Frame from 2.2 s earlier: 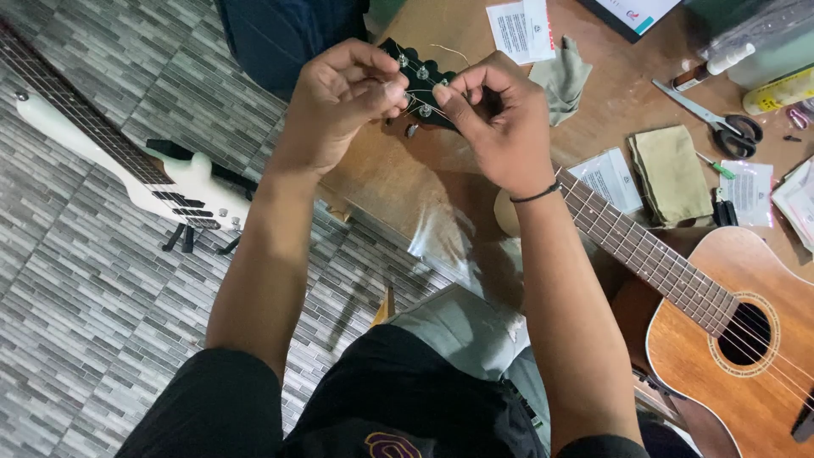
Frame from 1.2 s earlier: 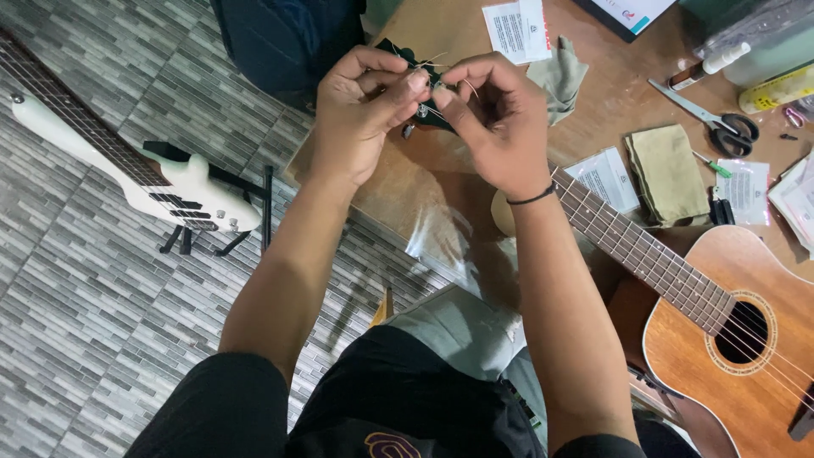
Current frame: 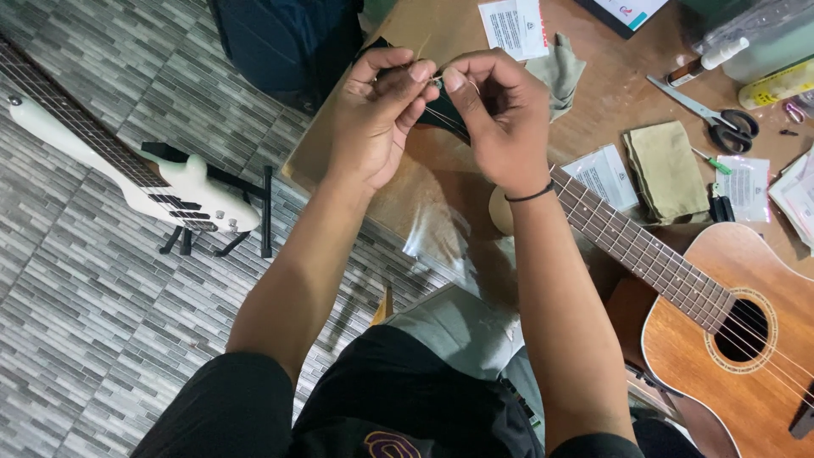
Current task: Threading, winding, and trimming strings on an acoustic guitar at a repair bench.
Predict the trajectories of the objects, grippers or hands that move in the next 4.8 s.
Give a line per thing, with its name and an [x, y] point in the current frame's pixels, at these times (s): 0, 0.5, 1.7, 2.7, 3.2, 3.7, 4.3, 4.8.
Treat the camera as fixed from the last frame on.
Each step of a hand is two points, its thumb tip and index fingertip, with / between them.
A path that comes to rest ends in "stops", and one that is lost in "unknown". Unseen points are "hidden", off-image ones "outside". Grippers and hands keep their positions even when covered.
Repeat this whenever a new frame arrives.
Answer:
thin metal guitar string: [440, 78] [445, 79] [430, 79] [425, 83] stops
left hand: [420, 76]/[410, 56] [431, 84]/[402, 80] [419, 82]/[382, 72] [412, 78]/[370, 86] [416, 79]/[370, 86] [416, 87]/[428, 70] [420, 81]/[418, 75] [415, 72]/[416, 74]
right hand: [447, 76]/[447, 77] [430, 90]/[442, 75] [431, 94]/[436, 87] [421, 102]/[438, 72] [428, 99]/[432, 88] [423, 104]/[426, 95] [420, 105]/[422, 98] [425, 102]/[429, 96]

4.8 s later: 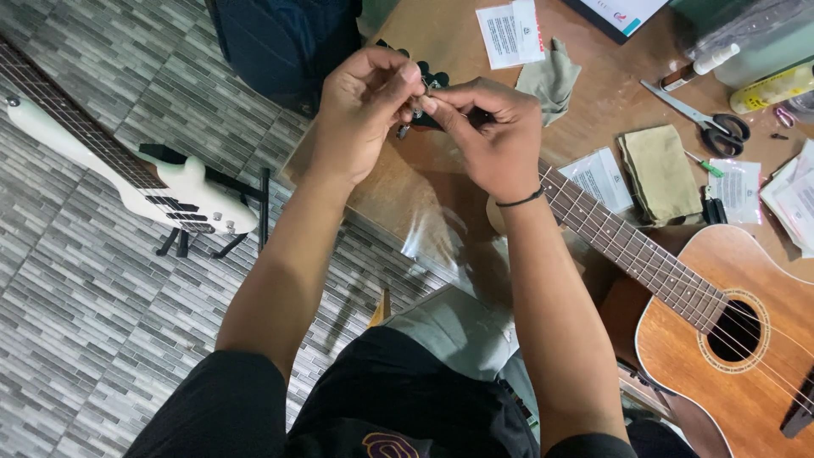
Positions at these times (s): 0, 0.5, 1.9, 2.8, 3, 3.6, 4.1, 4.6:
thin metal guitar string: [424, 92] [427, 94] [421, 111] [412, 107] [413, 106] [413, 102] stops
left hand: [415, 75]/[415, 77] [420, 87]/[419, 77] [415, 102]/[419, 124] [412, 102]/[410, 136] [413, 102]/[399, 130] [412, 93]/[387, 119] [416, 100]/[402, 121] [417, 95]/[406, 115]
right hand: [424, 104]/[428, 99] [423, 104]/[431, 95] [416, 116]/[416, 107] [416, 116]/[415, 105] [413, 113]/[413, 106] [417, 106]/[419, 107] stops

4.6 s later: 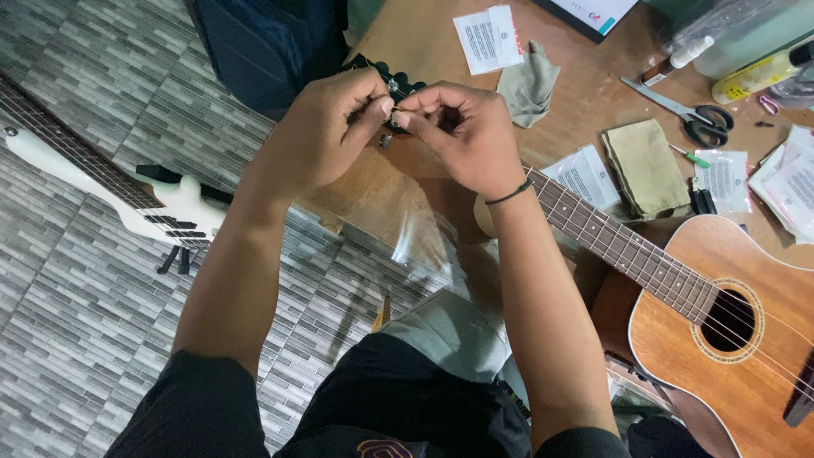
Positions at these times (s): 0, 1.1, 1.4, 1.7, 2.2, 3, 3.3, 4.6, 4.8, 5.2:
thin metal guitar string: [394, 109] [403, 105] [403, 101] [409, 98] [399, 97] [398, 96] [398, 100] [405, 103] [408, 100] [392, 111]
left hand: [391, 104]/[381, 124] [393, 99]/[392, 118] [398, 99]/[399, 124] [401, 98]/[392, 116] [395, 91]/[394, 120] [394, 97]/[391, 97] [396, 102]/[396, 115] [393, 95]/[376, 119] [397, 95]/[381, 113] [390, 105]/[379, 132]
right hand: [397, 116]/[399, 111] [416, 113]/[412, 110] [413, 111]/[412, 105] [414, 104]/[415, 99] [405, 107]/[409, 103] [404, 103]/[406, 103] [402, 105]/[405, 106] [404, 110]/[404, 100] [404, 112]/[402, 93] [399, 117]/[399, 116]

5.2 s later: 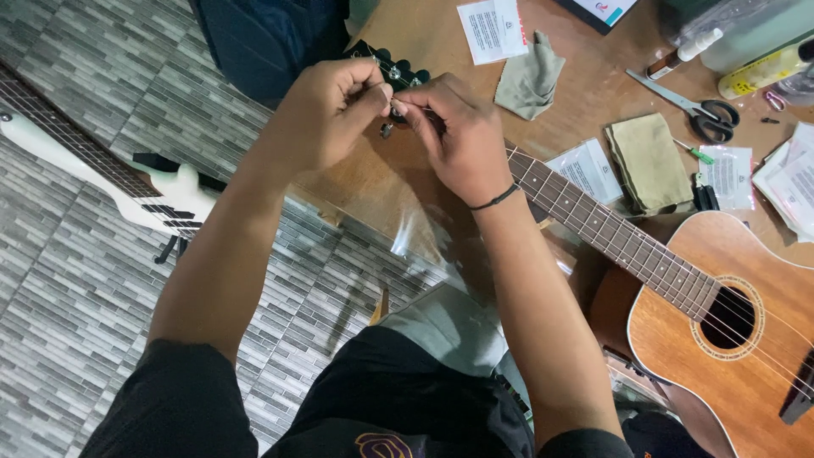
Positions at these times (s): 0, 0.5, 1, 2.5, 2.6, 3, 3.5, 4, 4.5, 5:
thin metal guitar string: [393, 99] [393, 96] [392, 97] [406, 91] [407, 91] [410, 91] [403, 90] [392, 98] [401, 96] [389, 98]
left hand: [391, 94]/[380, 122] [392, 93]/[373, 121] [390, 89]/[381, 123] [402, 84]/[382, 110] [402, 85]/[386, 111] [408, 83]/[388, 108] [403, 88]/[388, 115] [380, 97]/[393, 96] [385, 103]/[381, 66] [374, 104]/[377, 83]
right hand: [400, 105]/[401, 105] [401, 105]/[395, 103] [401, 105]/[397, 107] [410, 98]/[402, 94] [413, 99]/[405, 99] [416, 99]/[409, 100] [406, 98]/[402, 88] [401, 100]/[402, 99] [409, 93]/[408, 96] [392, 97]/[394, 101]

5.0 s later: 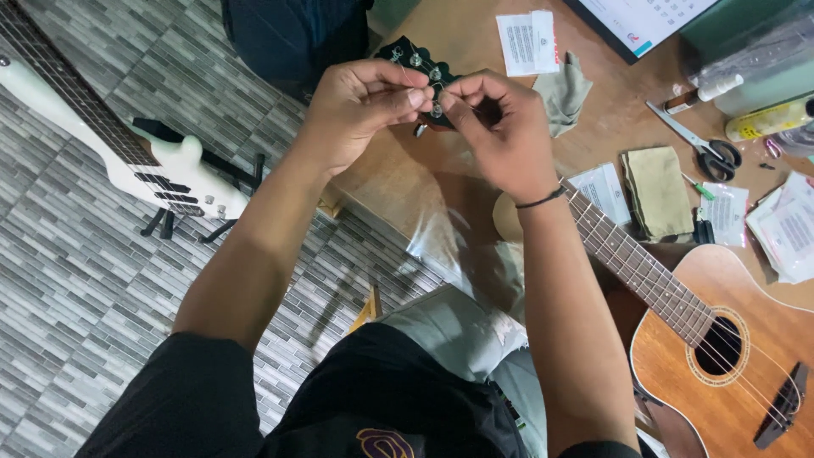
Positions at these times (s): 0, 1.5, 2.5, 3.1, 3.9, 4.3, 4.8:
thin metal guitar string: [436, 99] [399, 71] [417, 64] [415, 72] [406, 82] stops
left hand: [420, 103]/[424, 82] [385, 69]/[384, 65] [410, 61]/[408, 42] [407, 63]/[399, 49] [401, 89]/[398, 89] [389, 87]/[390, 82] [393, 73]/[391, 70]
right hand: [442, 99]/[442, 103] [413, 72]/[423, 69] [413, 77]/[427, 67] [417, 75]/[427, 67] [412, 83]/[419, 76] [410, 93]/[412, 93] [415, 91]/[411, 85]

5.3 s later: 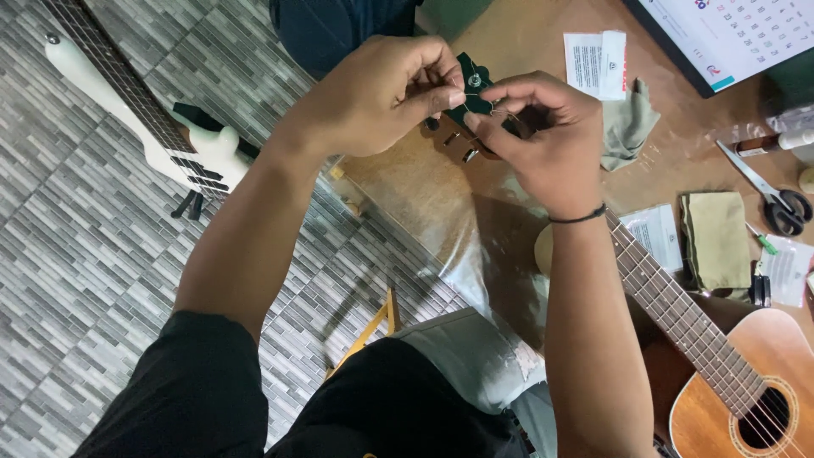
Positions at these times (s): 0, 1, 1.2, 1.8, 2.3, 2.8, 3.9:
thin metal guitar string: [473, 95] [455, 112] [456, 108] [446, 76] [452, 84] [451, 82] [440, 117]
left hand: [462, 98]/[456, 97] [442, 104]/[436, 106] [445, 105]/[442, 106] [439, 78]/[431, 83] [443, 97]/[458, 27] [449, 91]/[449, 81] [435, 107]/[432, 108]
right hand: [469, 115]/[486, 97] [461, 120]/[460, 121] [460, 115]/[459, 117] [459, 91]/[462, 99] [467, 84]/[455, 95] [459, 88]/[454, 102] [453, 124]/[438, 126]

